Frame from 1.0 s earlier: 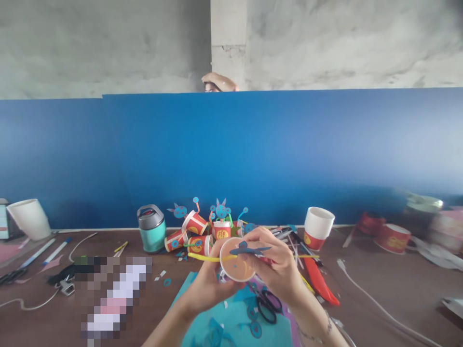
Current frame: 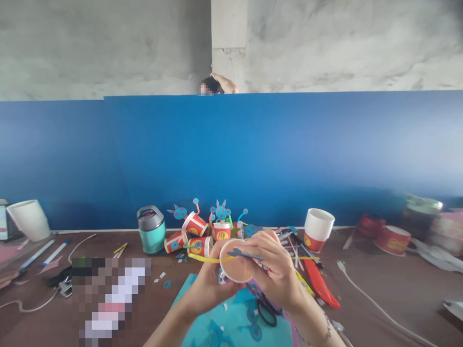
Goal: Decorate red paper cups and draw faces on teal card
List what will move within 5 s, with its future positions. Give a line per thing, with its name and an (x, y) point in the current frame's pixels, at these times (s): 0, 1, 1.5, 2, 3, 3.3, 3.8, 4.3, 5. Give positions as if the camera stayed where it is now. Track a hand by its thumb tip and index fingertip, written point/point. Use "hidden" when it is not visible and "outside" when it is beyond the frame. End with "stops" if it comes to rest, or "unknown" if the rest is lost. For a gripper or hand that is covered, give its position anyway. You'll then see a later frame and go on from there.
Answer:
red paper cup with teal face and straw arms: (237, 263) (243, 276) (237, 266) (236, 268) (221, 286) (206, 290) stops
thin white tape roll: (264, 277) (264, 277) (264, 277) (264, 277) (264, 277) (264, 277) (265, 275) (255, 280) (255, 288)
left hand: (245, 281)/(237, 241) (256, 285)/(249, 257) (247, 272)/(238, 244) (245, 272)/(239, 246) (217, 285)/(195, 263) (233, 309)/(239, 288) (255, 300)/(250, 292) (251, 299)/(246, 274) (248, 298)/(249, 301)
right hand: (242, 256)/(232, 253) (241, 242)/(239, 245) (249, 231)/(246, 235) (250, 232)/(253, 242) (260, 337)/(255, 325) (255, 313)/(251, 300) (261, 282)/(260, 281) (256, 290)/(252, 293) (255, 299)/(248, 302)

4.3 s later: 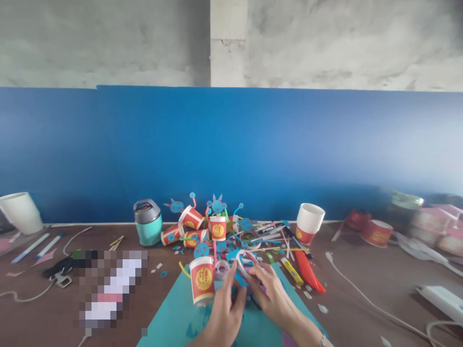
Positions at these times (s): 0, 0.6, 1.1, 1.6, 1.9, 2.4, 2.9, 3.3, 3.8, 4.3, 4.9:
thin white tape roll: (248, 267) (248, 274) (247, 271) (246, 272) (251, 276) (256, 269) stops
left hand: (244, 287)/(240, 264) (242, 285)/(242, 288) (243, 286)/(244, 295) (242, 284)/(244, 295) (242, 285)/(243, 296) (236, 275)/(243, 282) (234, 272)/(244, 274) (231, 273)/(240, 265) (231, 274)/(241, 267) unknown
right hand: (250, 278)/(246, 281) (248, 286)/(242, 289) (249, 286)/(243, 291) (248, 284)/(240, 288) (246, 281)/(239, 288) (257, 270)/(252, 269) (254, 278)/(252, 282) (245, 290)/(246, 299) (248, 289)/(244, 295) (246, 291)/(240, 288) (246, 274)/(249, 289)

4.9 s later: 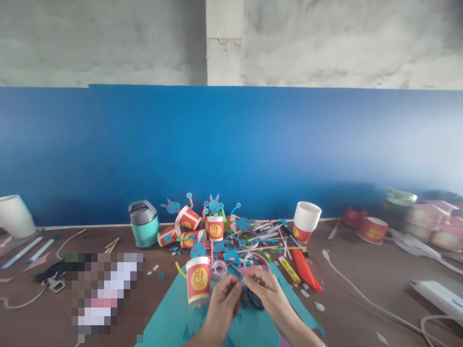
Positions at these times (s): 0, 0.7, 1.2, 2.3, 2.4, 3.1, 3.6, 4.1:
small teal card circle: (240, 280) (239, 280) (239, 279) (240, 278) (240, 278) (243, 277) (241, 275) (247, 272)
left hand: (243, 279)/(242, 296) (242, 278)/(238, 292) (242, 282)/(239, 293) (240, 283)/(240, 293) (240, 284)/(240, 293) (239, 282)/(239, 279) (241, 278)/(238, 290) (206, 266)/(199, 276)
right hand: (243, 274)/(246, 289) (244, 279)/(241, 285) (244, 278)/(240, 286) (245, 277)/(242, 284) (249, 273)/(246, 280) (246, 272)/(253, 286) (244, 273)/(246, 288) (248, 268)/(255, 277)

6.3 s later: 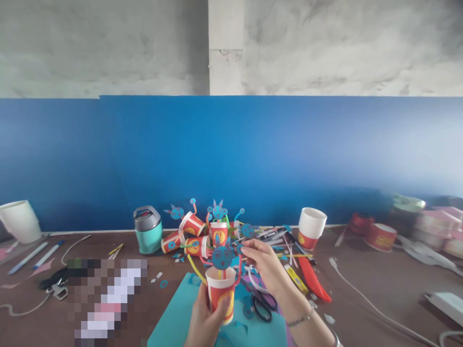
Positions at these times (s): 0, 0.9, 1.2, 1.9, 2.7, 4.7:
red paper cup with teal face and straw arms: (221, 294) (218, 291) (222, 294) (217, 291) (207, 273) (203, 273)
thin white tape roll: (261, 279) (261, 279) (261, 279) (261, 279) (261, 279) (232, 274)
small teal card circle: (238, 248) (237, 245) (240, 248) (236, 244) (226, 242) hidden
left hand: (228, 292)/(221, 272) (226, 290)/(220, 273) (229, 295)/(223, 277) (223, 287)/(215, 272) (208, 278)/(195, 270) (225, 300)/(228, 278)
right hand: (241, 249)/(243, 249) (238, 244)/(238, 248) (237, 246)/(237, 257) (242, 249)/(242, 261) (253, 317)/(241, 311) (237, 282)/(224, 272)

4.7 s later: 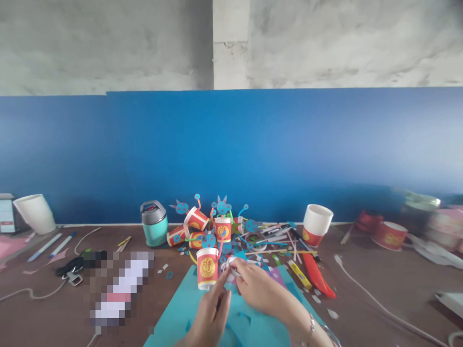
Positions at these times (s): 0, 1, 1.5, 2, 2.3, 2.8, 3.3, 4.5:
thin white tape roll: (236, 267) (226, 274) (227, 275) (235, 271) (241, 272) (254, 278) (254, 278) hidden
left hand: (229, 292)/(232, 272) (221, 282)/(221, 290) (214, 287)/(216, 296) (209, 270)/(218, 278) (206, 268)/(216, 267) (205, 270)/(220, 265) (208, 272)/(222, 273) (222, 277)/(220, 287)
right hand: (240, 276)/(228, 265) (234, 280)/(227, 288) (232, 280)/(228, 288) (233, 272)/(228, 273) (233, 266)/(230, 272) (222, 295)/(218, 301) (223, 298)/(211, 282) (228, 272)/(223, 279)

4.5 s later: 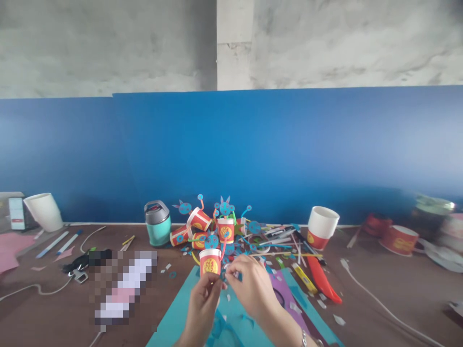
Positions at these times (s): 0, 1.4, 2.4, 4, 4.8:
right hand: (231, 274)/(226, 281) (226, 271)/(227, 280) (234, 271)/(229, 276) (229, 278)/(225, 279) (226, 271)/(225, 271)

